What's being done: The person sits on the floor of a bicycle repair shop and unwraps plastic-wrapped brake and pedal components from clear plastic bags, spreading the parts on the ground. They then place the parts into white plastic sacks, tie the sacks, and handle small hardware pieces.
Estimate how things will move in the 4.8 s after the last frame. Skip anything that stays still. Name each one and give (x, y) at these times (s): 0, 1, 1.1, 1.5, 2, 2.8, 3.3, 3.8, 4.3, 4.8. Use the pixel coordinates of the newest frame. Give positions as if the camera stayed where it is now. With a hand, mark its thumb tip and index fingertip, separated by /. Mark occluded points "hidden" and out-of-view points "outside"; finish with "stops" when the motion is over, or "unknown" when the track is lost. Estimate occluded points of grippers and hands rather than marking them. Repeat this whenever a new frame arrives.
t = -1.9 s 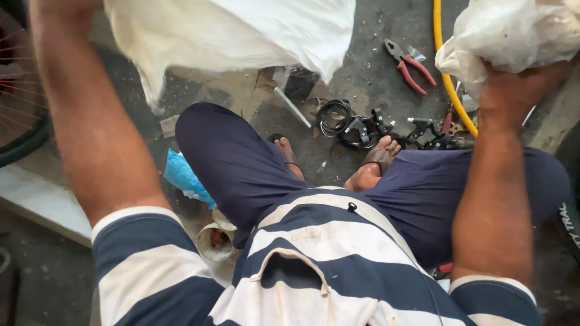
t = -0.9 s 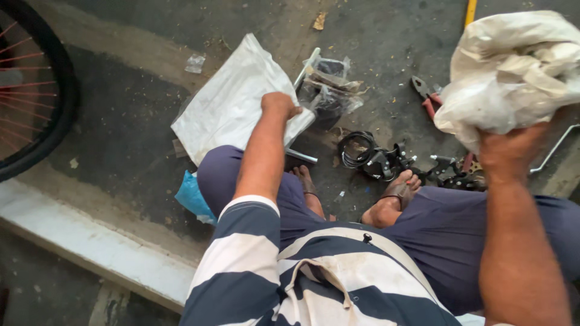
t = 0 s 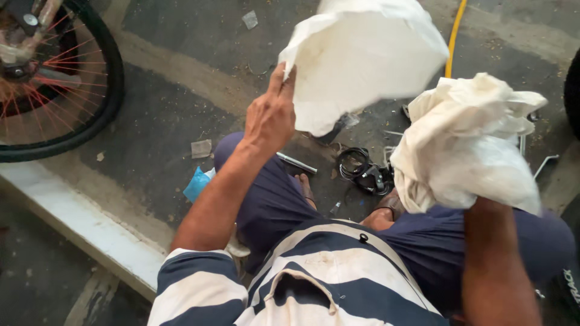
large white woven sack: (362, 63) (304, 98) (264, 97) (150, 107) (188, 125) stops
greasy plastic chain wrapper: (339, 105) (339, 105) (339, 105) (339, 105) (338, 105) (374, 125) (352, 138) (339, 162) (339, 180) (350, 176)
bicycle chain: hidden hidden hidden hidden hidden (376, 121) (352, 141) (339, 155) (326, 168) (357, 158)
left hand: (285, 104)/(288, 65) (248, 85)/(243, 76) (205, 84)/(200, 79) (167, 119)/(157, 96) (303, 93)/(306, 86) (356, 124)/(353, 124) (360, 113)/(364, 114) (349, 142)/(351, 146) (314, 114)/(315, 114) (316, 101)/(315, 116)
right hand: (502, 106)/(467, 90) (334, 146)/(341, 114) (350, 148)/(360, 122) (371, 152)/(377, 143) (348, 171)/(351, 155) (382, 125)/(367, 126) (352, 163)/(347, 151) (344, 177)/(345, 170) (341, 188)/(336, 177) (352, 172)/(356, 171)

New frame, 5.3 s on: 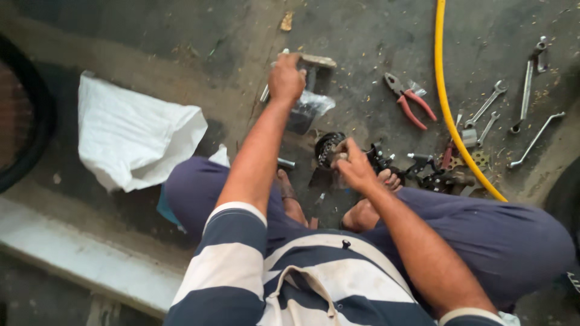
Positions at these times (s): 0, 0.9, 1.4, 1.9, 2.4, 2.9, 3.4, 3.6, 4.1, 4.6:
greasy plastic chain wrapper: (342, 161) (378, 136) (381, 173) hidden hidden hidden hidden hidden hidden hidden
greasy plastic chain wrapper: (313, 61) (338, 109) (369, 117) (341, 163) (307, 179) (326, 193) (338, 170) (328, 160) (354, 138) (371, 137)
bicycle chain: hidden (337, 109) (371, 117) (340, 158) (314, 192) (301, 188) (310, 151) stops
left hand: (308, 67)/(302, 49) (338, 97)/(338, 90) (336, 144)/(336, 142) (337, 188)/(339, 177) (306, 181)/(306, 180) (268, 117)/(268, 115) (287, 120)/(290, 121) (289, 118)/(292, 130) (338, 128)/(354, 120) (306, 112)/(310, 96)
right hand: (336, 159)/(336, 151) (361, 136)/(372, 108) (385, 137)/(391, 121) (332, 182)/(330, 165) (316, 209)/(316, 196) (325, 212)/(325, 201) (332, 178)/(335, 169) (335, 170)/(337, 165) (362, 137)/(348, 131) (352, 129)/(356, 135)

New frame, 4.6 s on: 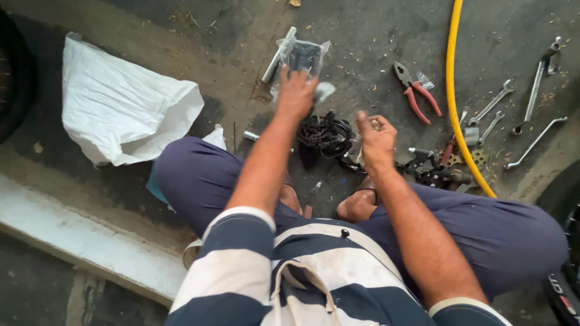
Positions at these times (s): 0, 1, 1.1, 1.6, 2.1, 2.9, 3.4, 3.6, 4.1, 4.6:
large white woven sack: (125, 104) (125, 104) (125, 104) (110, 101) (210, 53) (404, 186) (373, 142) (374, 159) (413, 138) (410, 137)
greasy plastic chain wrapper: (373, 125) (372, 126) (380, 123) (362, 154) (336, 195) hidden hidden hidden hidden hidden
black pedal in clear plastic: (308, 92) (295, 101) (281, 112) stops
small white plastic sack: (215, 138) (215, 138) (215, 138) (215, 138) (215, 138) (215, 138) (215, 138) (215, 138) (215, 138) (187, 175)
left hand: (309, 94)/(314, 78) (297, 105)/(286, 89) (289, 97)/(278, 79) (126, 113)/(111, 99) (129, 34)/outside (312, 203)/(327, 163) (334, 204)/(346, 167) (318, 205)/(316, 177) (219, 171)/(184, 137) (211, 158)/(200, 147)
right hand: (356, 115)/(360, 122) (359, 116)/(358, 121) (370, 109)/(366, 124) (365, 114)/(356, 131) (328, 160)/(309, 163) (342, 188)/(341, 179) (335, 129)/(338, 120) (336, 137)/(336, 126) (390, 184)/(387, 171) (400, 190)/(392, 173)

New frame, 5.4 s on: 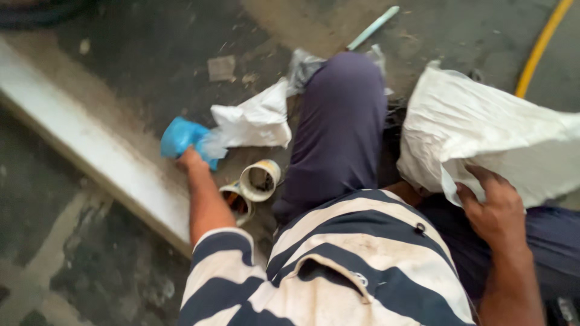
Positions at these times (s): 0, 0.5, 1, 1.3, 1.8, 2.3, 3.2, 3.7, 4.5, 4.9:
large white woven sack: (480, 136) (510, 131) (474, 141) (465, 138) (464, 142) (457, 134) (464, 126) (450, 125) (456, 135) (458, 132)
blue plastic bag: (190, 140) (370, 9) (482, 157) (429, 131) (461, 130) (436, 138) (465, 136) stops
small white plastic sack: (256, 120) (256, 120) (256, 120) (256, 120) (256, 120) (256, 120) (266, 116) (259, 116) (275, 92) (277, 78)
left hand: (197, 138)/(178, 152) (341, 55)/(312, 16) (465, 157)/(470, 156) (443, 130)/(439, 123) (466, 136)/(468, 127) (432, 153)/(436, 148) (260, 127)/(240, 103) (248, 106)/(248, 103) (292, 113)/(286, 113) (228, 154)/(212, 145)
right hand: (457, 186)/(468, 167) (410, 186)/(457, 139) (398, 179)/(399, 169) (385, 190)/(384, 185) (404, 201)/(404, 186) (406, 203)/(406, 195) (442, 180)/(447, 171) (437, 173)/(441, 166) (444, 179)/(445, 171) (441, 182)/(445, 176)

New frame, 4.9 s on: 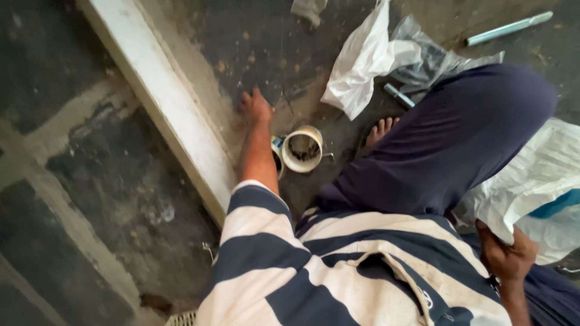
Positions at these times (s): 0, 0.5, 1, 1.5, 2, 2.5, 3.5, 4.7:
large white woven sack: (530, 186) (526, 180) (527, 179) (549, 190) (543, 187) (568, 193) (548, 180) (560, 184)
blue plastic bag: (556, 204) (556, 204) (556, 204) (556, 204) (524, 185) (554, 198) stops
small white plastic sack: (364, 62) (364, 62) (364, 62) (364, 62) (364, 62) (364, 62) (366, 50) (369, 79)
small brownish clear plastic pouch: (309, 8) (309, 8) (313, 31) (553, 124) hidden hidden hidden hidden
left hand: (270, 102)/(257, 86) (312, 28)/(307, 18) (308, 29)/(307, 24) (494, 130)/(496, 121) (541, 205)/(547, 196) outside/(437, 2) (354, 50)/(346, 22) (369, 53)/(360, 54)
right hand: (484, 224)/(491, 220) (471, 226)/(477, 218) (459, 227)/(462, 218) (437, 224)/(447, 217) (439, 230)/(447, 225) (473, 231)/(479, 223) (474, 222)/(482, 217) (480, 225)/(488, 221)

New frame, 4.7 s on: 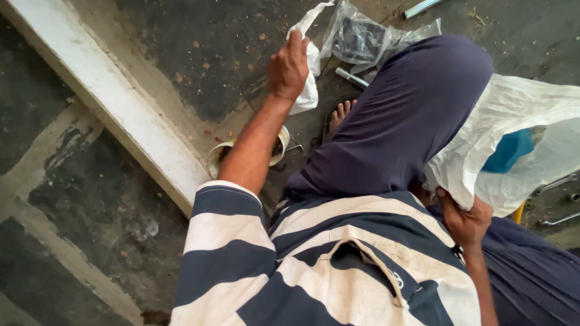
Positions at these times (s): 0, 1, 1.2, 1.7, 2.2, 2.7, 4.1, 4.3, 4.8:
large white woven sack: (507, 136) (502, 141) (502, 140) (503, 141) (505, 144) (502, 143) stops
small white plastic sack: (306, 63) (317, 33) (305, 42) (305, 53) (289, 57) (264, 43) (257, 76) (238, 99) (229, 92)
left hand: (307, 39)/(299, 41) (317, 81)/(299, 49) (306, 90)/(289, 62) (310, 74)/(288, 54) (280, 58)/(260, 38) (243, 33)/(221, 4) (261, 79)/(264, 73) (219, 82)/(220, 70) (230, 91)/(232, 87)

